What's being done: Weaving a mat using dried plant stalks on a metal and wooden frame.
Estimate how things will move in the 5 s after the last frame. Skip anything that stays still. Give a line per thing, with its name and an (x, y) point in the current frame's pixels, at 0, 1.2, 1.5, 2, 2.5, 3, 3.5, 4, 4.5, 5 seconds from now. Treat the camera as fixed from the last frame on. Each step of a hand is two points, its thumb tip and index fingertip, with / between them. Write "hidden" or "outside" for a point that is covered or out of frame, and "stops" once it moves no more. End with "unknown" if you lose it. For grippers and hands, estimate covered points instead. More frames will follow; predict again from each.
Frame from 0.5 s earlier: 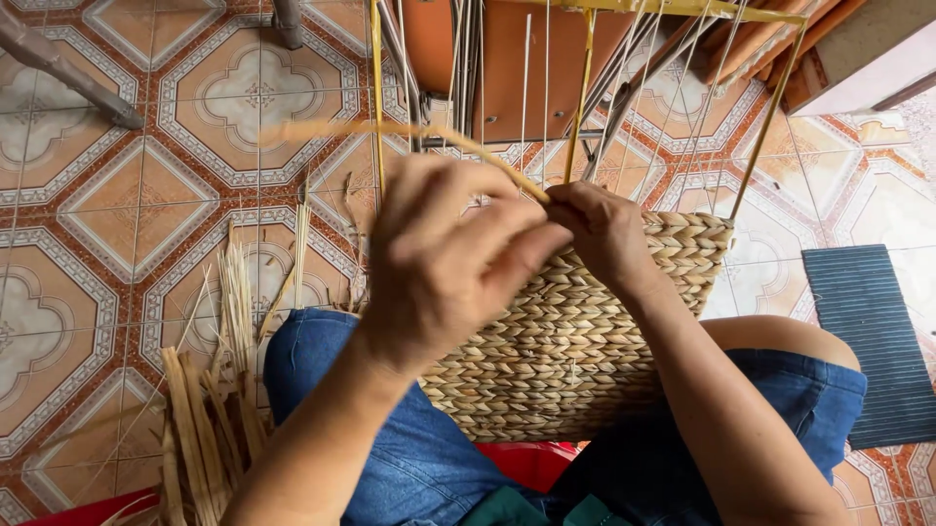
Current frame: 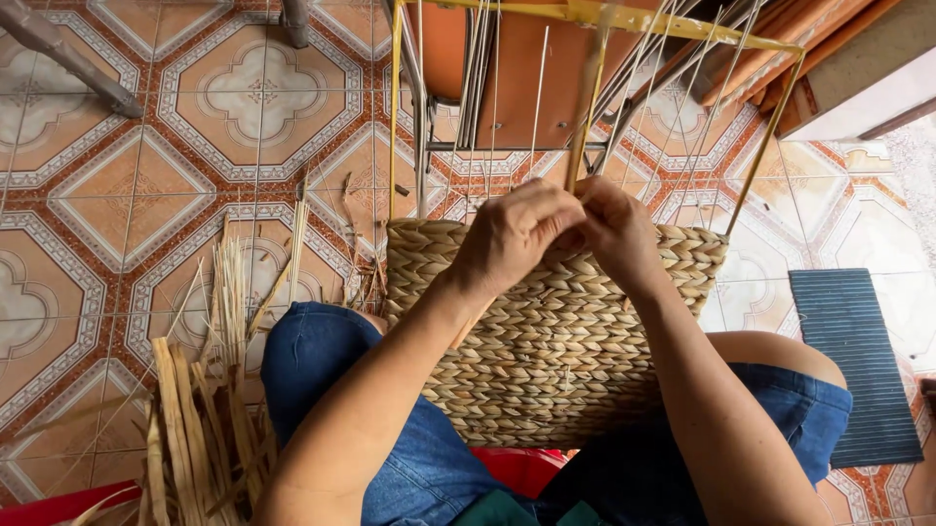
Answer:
woven mat on yellow metal frame: (563, 285) (546, 267) (548, 268) (546, 267) (560, 293) (574, 270) (570, 271) (569, 272) (562, 271) (555, 262)
long pale dried stalk: hidden hidden (228, 471) (78, 461) (178, 374) (324, 269) (278, 266) (309, 277) (279, 272) (270, 309)
short pale dried stalk: (490, 300) (548, 251) (545, 252) (542, 250) (520, 275) (534, 281) (527, 294) (531, 241) (534, 186) (575, 155)
dried stalk with dark tip: (586, 102) (469, 204) (470, 201) (474, 200) (454, 204) (429, 210) (418, 213) (407, 217) stops
left hand: (578, 218)/(578, 213) (210, 387)/(212, 386) (176, 348)/(173, 359) outside (402, 274)/(423, 255) (562, 206)/(565, 200) (552, 203)/(544, 210) (511, 227)/(514, 226) (526, 197)/(522, 199) (546, 204)/(541, 196)
right hand: (567, 214)/(566, 202) (584, 195)/(586, 200) (583, 197)/(585, 200) (586, 198)/(585, 197) (575, 204)/(578, 203) (588, 224)/(593, 222) (577, 218)/(583, 214) (598, 184)/(593, 185) (551, 196)/(555, 188) (558, 193)/(556, 190)

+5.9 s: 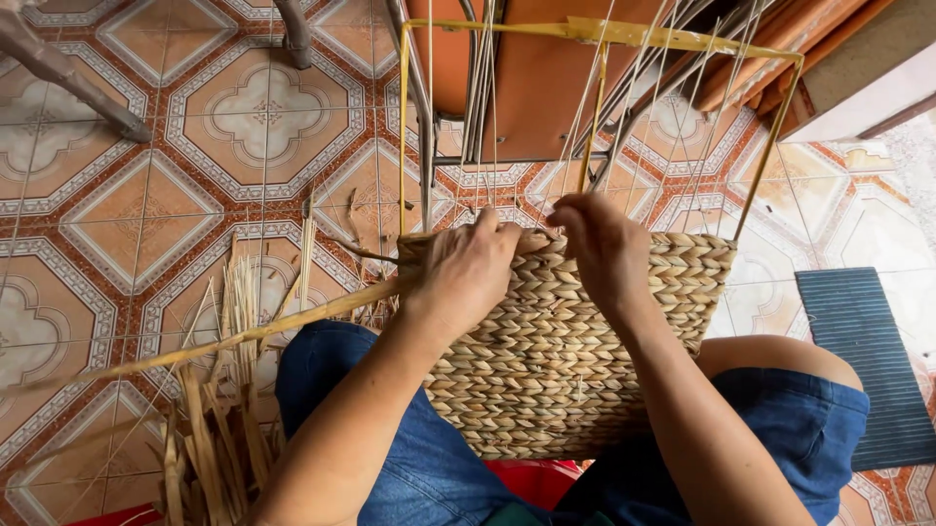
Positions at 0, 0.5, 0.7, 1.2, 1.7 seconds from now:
long pale dried stalk: (263, 332) (265, 185) (439, 76) (380, 108) (379, 245)
dried stalk with dark tip: (402, 260) (394, 302) (391, 318) (392, 328) (390, 317)
left hand: (491, 254)/(503, 236) (561, 222)/(539, 212) (524, 215)/(513, 221) (536, 231)/(527, 231) (517, 263)/(486, 238)
right hand: (557, 216)/(555, 206) (534, 225)/(539, 213) (537, 215)/(540, 208) (538, 218)/(532, 216) (526, 219)/(528, 220)

